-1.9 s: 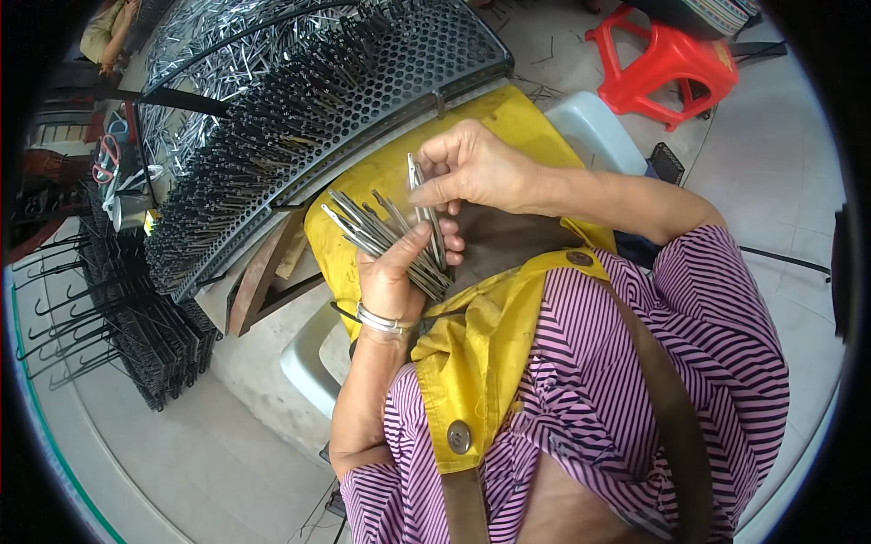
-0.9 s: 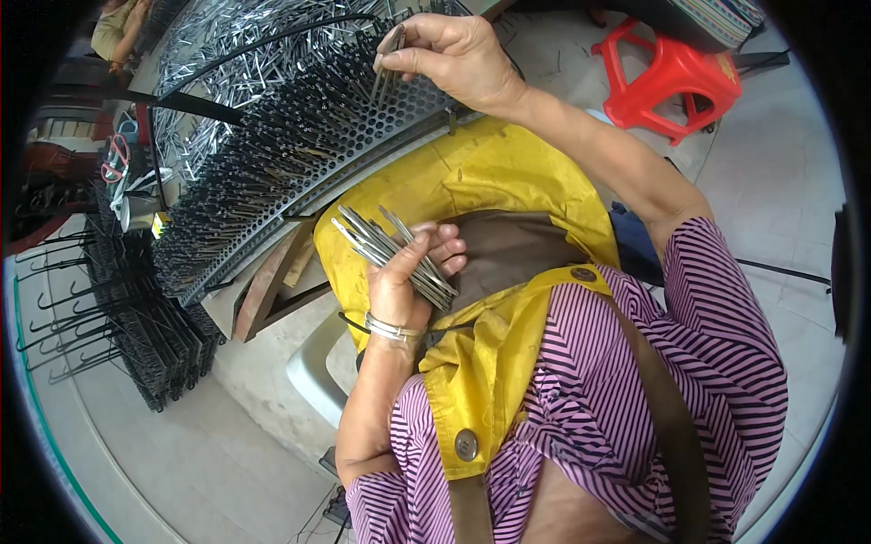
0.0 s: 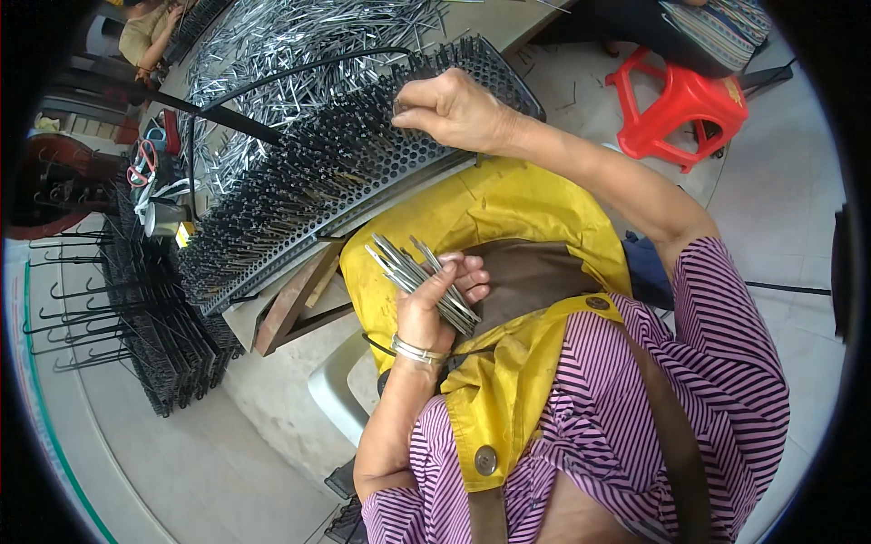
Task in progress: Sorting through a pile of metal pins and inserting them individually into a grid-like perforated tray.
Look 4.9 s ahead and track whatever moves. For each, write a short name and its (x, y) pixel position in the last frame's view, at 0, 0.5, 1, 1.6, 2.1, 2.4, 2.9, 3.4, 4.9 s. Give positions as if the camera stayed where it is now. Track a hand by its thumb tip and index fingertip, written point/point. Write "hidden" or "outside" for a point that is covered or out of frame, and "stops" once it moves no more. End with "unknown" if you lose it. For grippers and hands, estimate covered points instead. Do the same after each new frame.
few metal pins: hidden hidden hidden (444, 149) (410, 121) (385, 140) (365, 141) hidden hidden
right hand: (402, 121)/(408, 115) (414, 108)/(413, 101) (432, 276)/(440, 276) (449, 111)/(442, 115) (399, 130)/(395, 120) (387, 140)/(383, 131) (360, 136)/(364, 129) (374, 147)/(374, 129) (434, 90)/(431, 84)

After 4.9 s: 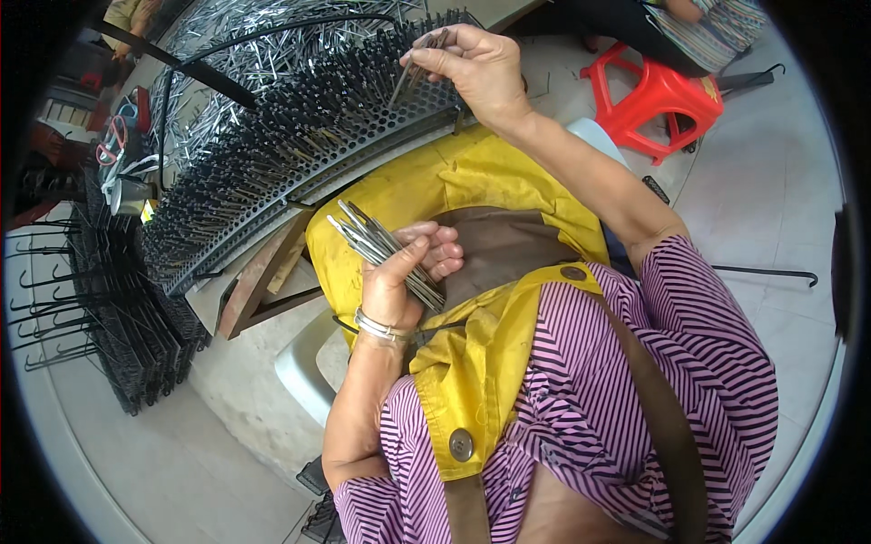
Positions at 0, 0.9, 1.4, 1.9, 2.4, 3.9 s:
few metal pins: (411, 71) (387, 80) (377, 69) (369, 71) (381, 82) (387, 89)
right hand: (416, 55)/(413, 50) (385, 73)/(387, 71) (373, 75)/(367, 57) (365, 76)/(352, 50) (399, 91)/(385, 73) (387, 86)/(392, 76)

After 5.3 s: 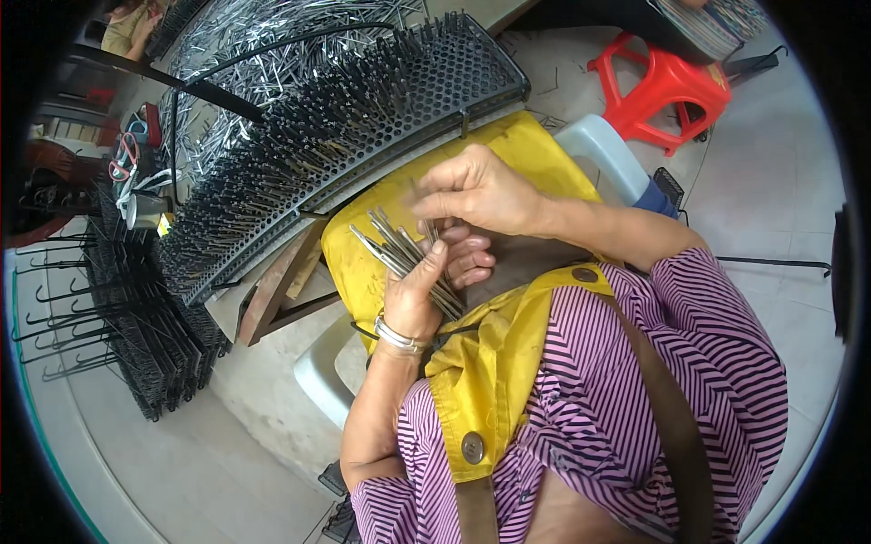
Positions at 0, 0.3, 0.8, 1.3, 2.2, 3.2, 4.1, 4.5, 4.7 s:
few metal pins: (427, 218) (430, 215) (416, 153) (372, 116) hidden hidden hidden hidden hidden
few metal pins: hidden hidden hidden hidden hidden hidden (426, 85) (398, 107) (381, 103)
left hand: (441, 243)/(462, 229) (445, 244)/(462, 229) (446, 247)/(460, 226) (446, 246)/(461, 225) (447, 246)/(463, 226) (453, 257)/(474, 234) (403, 235)/(425, 216) stops
right hand: (420, 211)/(416, 211) (421, 195)/(416, 199) (418, 117)/(410, 115) (377, 99)/(371, 90) (338, 127)/(329, 103) (407, 244)/(426, 241) (434, 58)/(425, 58) (398, 93)/(394, 92) (378, 101)/(393, 100)

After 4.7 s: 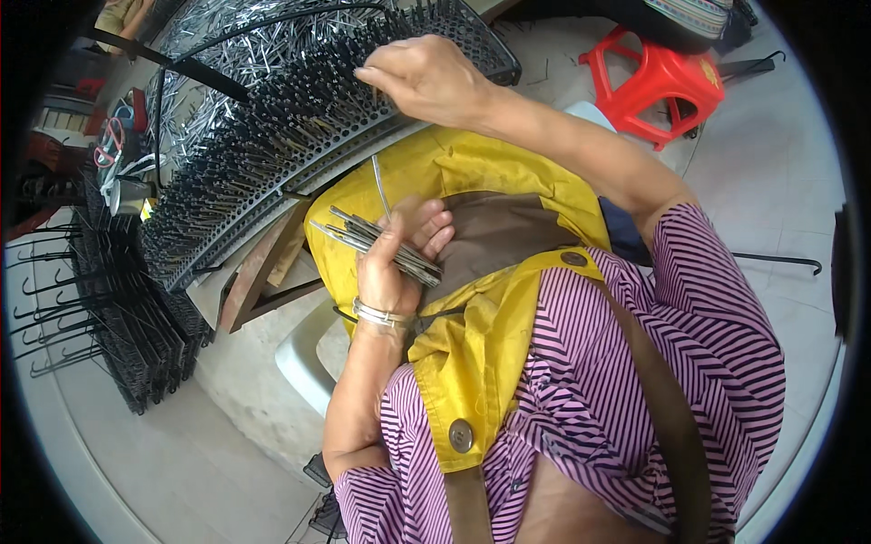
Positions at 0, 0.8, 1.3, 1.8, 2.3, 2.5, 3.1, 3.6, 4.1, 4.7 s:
bundle of metal pins: (380, 245) (375, 248) (376, 227) (436, 163) (447, 184) (445, 190) (428, 152) (440, 145) (433, 188) (435, 189)
few metal pins: hidden hidden hidden (452, 117) (466, 10) (434, 7) hidden hidden hidden hidden
few metal pins: hidden hidden hidden hidden hidden hidden hidden hidden (452, 21) outside
left hand: (392, 213)/(413, 200) (396, 218)/(422, 206) (404, 205)/(429, 194) (475, 152)/(489, 168) (475, 187)/(478, 194) (472, 195)/(479, 193) (451, 139)/(458, 133) (470, 135)/(482, 130) (455, 174)/(465, 171) unknown
right hand: (364, 77)/(379, 77) (369, 97)/(371, 89) (362, 110)/(369, 106) (450, 100)/(444, 106) outside outside (385, 45)/(392, 41) (441, 117)/(447, 126) outside outside

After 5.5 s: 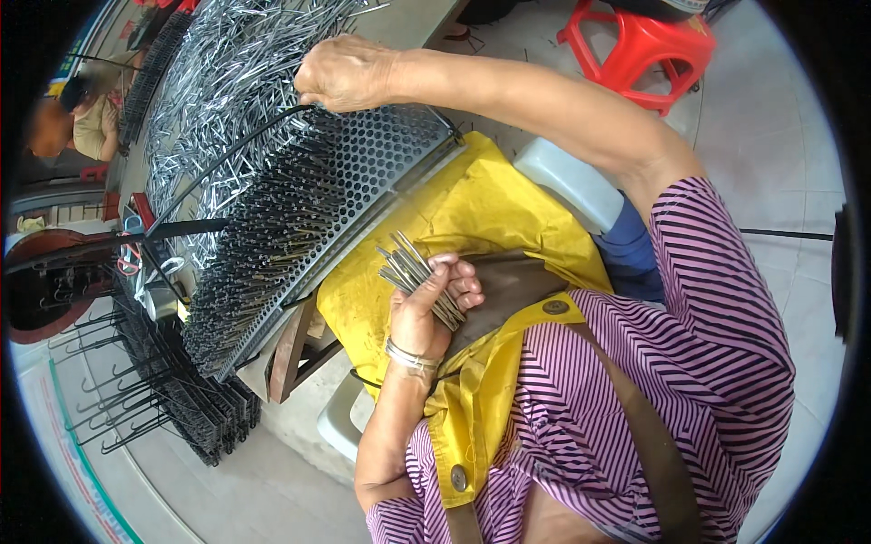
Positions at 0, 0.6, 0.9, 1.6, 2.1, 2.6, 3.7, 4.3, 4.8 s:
few metal pins: hidden hidden hidden (397, 81) (387, 45) (363, 54) (354, 51) (331, 68) (332, 70)
right hand: (308, 100)/(321, 93) (390, 180)/(404, 174) (417, 265)/(427, 264) (414, 34)/(413, 43) (389, 14)/(390, 25) (356, 59)/(360, 52) (348, 27)/(362, 39) (341, 58)/(349, 57) (350, 65)/(340, 59)

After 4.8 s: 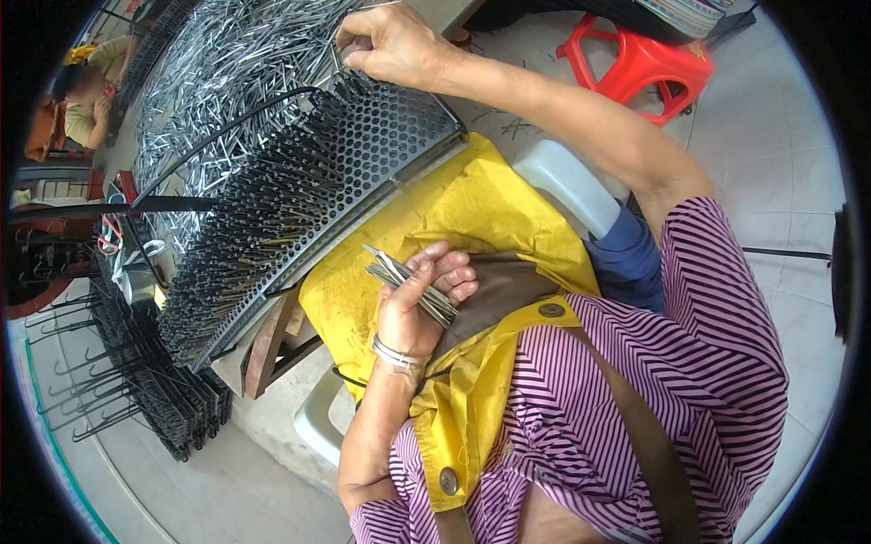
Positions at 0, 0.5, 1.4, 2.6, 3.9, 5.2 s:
few metal pins: hidden hidden hidden hidden (426, 202) (323, 76)
right hand: (356, 54)/(346, 47) (349, 56)/(353, 52) (354, 66)/(345, 70) (359, 57)/(357, 55) (418, 163)/(418, 165) (322, 77)/(325, 69)

